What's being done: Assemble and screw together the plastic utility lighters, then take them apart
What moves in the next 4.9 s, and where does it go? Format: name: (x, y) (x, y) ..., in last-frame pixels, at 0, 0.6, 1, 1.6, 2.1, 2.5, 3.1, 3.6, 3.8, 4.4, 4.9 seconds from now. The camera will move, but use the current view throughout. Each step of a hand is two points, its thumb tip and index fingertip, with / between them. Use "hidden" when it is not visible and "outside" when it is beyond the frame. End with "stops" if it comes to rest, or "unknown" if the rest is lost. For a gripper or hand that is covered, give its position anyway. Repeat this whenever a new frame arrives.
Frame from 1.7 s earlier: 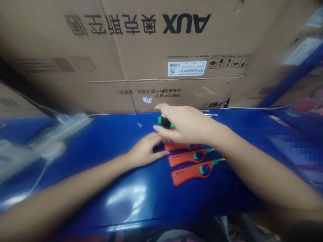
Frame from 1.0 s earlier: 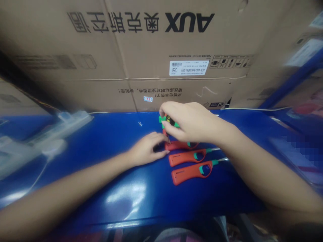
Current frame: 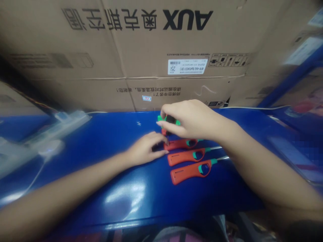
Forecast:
right hand: (164, 123)/(164, 120) (165, 126)/(164, 122) (162, 129)/(162, 123) (164, 127)/(161, 121) (163, 126)/(164, 120) (166, 124)/(163, 118) (165, 126)/(163, 119) (165, 127)/(161, 118) (166, 126)/(161, 118) (168, 128)/(160, 119) (171, 126)/(163, 120)

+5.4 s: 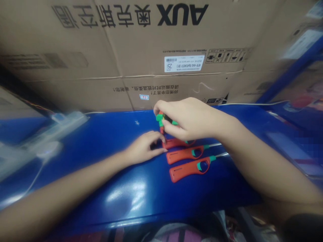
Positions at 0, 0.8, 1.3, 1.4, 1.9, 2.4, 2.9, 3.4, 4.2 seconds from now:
black and yellow screwdriver: (167, 121) (175, 118) (177, 120) (176, 119) (177, 119) (177, 118) (179, 117) (181, 115) (185, 112)
left hand: (167, 150)/(165, 145) (164, 144)/(165, 145) (165, 144)/(161, 146) (165, 143)/(160, 146) (166, 144)/(161, 146) (165, 145)/(162, 147) (163, 146)/(163, 146) (165, 144)/(162, 145) (170, 142)/(162, 143)
right hand: (168, 123)/(159, 116) (174, 122)/(174, 120) (176, 125)/(179, 124) (175, 124)/(179, 124) (176, 125)/(181, 124) (176, 124)/(179, 123) (178, 121)/(178, 120) (180, 121)/(181, 120) (184, 119)/(186, 118)

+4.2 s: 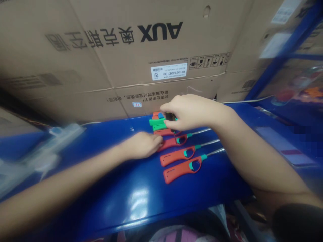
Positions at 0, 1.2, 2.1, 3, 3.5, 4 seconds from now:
black and yellow screwdriver: (170, 117) (171, 117) (173, 116) (163, 113) (159, 116) (156, 118)
left hand: (162, 145)/(156, 147) (161, 143)/(155, 144) (140, 119)/(134, 124) (144, 128)/(143, 129) (159, 141)/(160, 134) (159, 143)/(160, 138)
right hand: (169, 123)/(172, 121) (171, 122)/(174, 121) (173, 121)/(175, 120) (163, 117)/(163, 115) (158, 118)/(158, 118) (153, 120)/(153, 120)

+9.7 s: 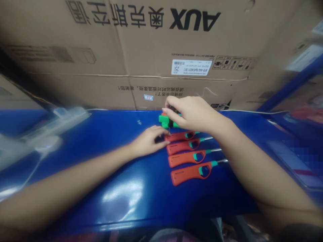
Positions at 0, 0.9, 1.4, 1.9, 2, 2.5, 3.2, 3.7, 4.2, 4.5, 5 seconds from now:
black and yellow screwdriver: (173, 114) (171, 114) (171, 115) (172, 115) (172, 115) (171, 114) (171, 114) (181, 111) (184, 112) stops
left hand: (168, 143)/(170, 137) (168, 142)/(167, 139) (168, 142)/(167, 139) (168, 142)/(167, 139) (168, 141)/(167, 139) (168, 142)/(167, 139) (168, 142)/(167, 139) (166, 137)/(167, 138) (169, 135)/(163, 136) (169, 127)/(162, 131) (143, 117)/(139, 119)
right hand: (166, 111)/(168, 110) (167, 117)/(166, 114) (169, 119)/(165, 113) (169, 118)/(165, 111) (168, 118)/(166, 112) (170, 118)/(165, 111) (170, 119)/(166, 113) (178, 115)/(176, 110) (180, 115)/(180, 112) stops

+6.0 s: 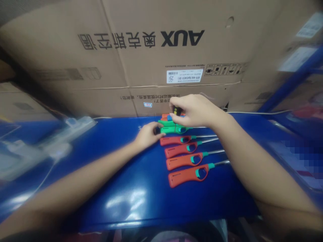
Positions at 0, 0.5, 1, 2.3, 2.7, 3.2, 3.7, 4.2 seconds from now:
black and yellow screwdriver: (177, 113) (167, 117) (166, 118) (166, 120) (168, 115) (168, 111) (165, 113) (166, 114)
right hand: (174, 116)/(174, 113) (165, 119)/(165, 116) (163, 121)/(164, 118) (163, 123)/(163, 120) (161, 113)/(166, 113) (165, 111)/(167, 106) (163, 115)/(162, 105) (165, 114)/(162, 101)

